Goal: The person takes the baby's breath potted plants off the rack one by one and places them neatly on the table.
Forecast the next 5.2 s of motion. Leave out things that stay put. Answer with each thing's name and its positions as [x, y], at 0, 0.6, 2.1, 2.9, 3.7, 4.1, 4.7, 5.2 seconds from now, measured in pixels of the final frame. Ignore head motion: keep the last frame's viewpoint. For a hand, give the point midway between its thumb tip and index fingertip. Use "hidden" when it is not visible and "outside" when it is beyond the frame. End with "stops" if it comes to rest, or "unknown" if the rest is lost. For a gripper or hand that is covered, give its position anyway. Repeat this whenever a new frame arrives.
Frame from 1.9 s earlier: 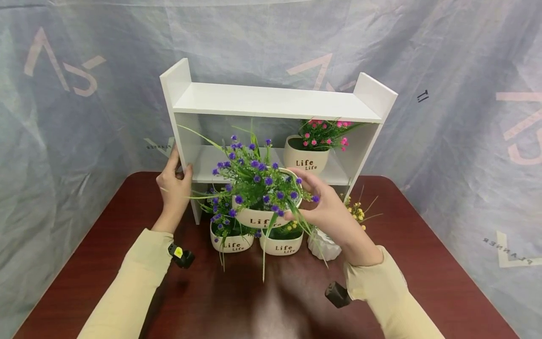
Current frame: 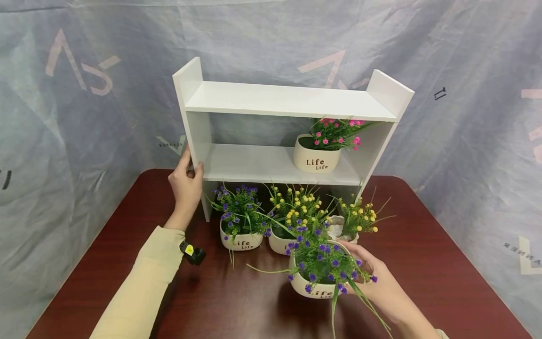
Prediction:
right hand: [340, 263] [342, 266] [341, 266] [342, 268] [379, 250] [403, 204] [411, 149] [388, 135]

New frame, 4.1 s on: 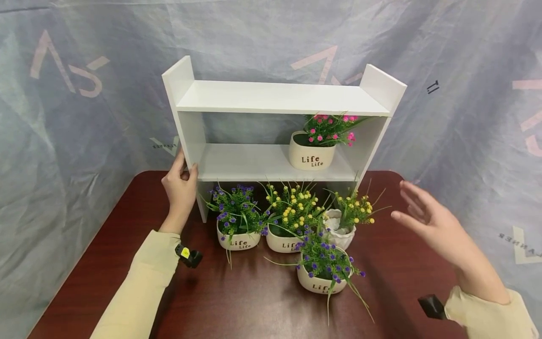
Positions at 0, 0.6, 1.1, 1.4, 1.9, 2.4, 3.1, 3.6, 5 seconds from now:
left hand: [190, 154] [190, 154] [190, 153] [191, 153] [187, 149] [188, 138] [227, 140] [247, 139] [300, 142]
right hand: [398, 198] [405, 143] [382, 130] stops

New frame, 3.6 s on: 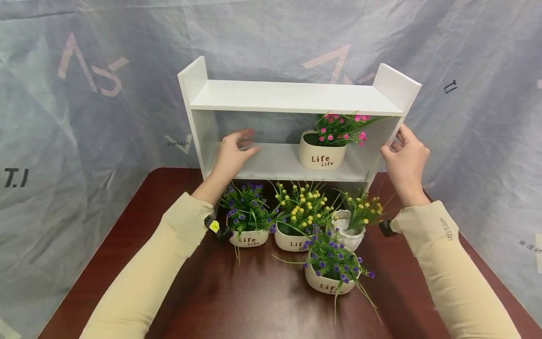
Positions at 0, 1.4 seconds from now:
left hand: [257, 137] [310, 142]

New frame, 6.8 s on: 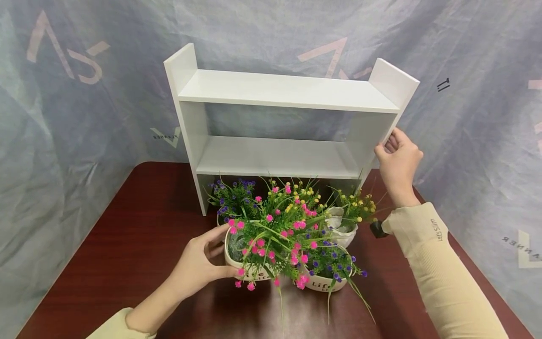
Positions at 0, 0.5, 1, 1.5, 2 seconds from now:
left hand: [240, 246] [248, 253] [246, 254] [247, 255] [247, 262]

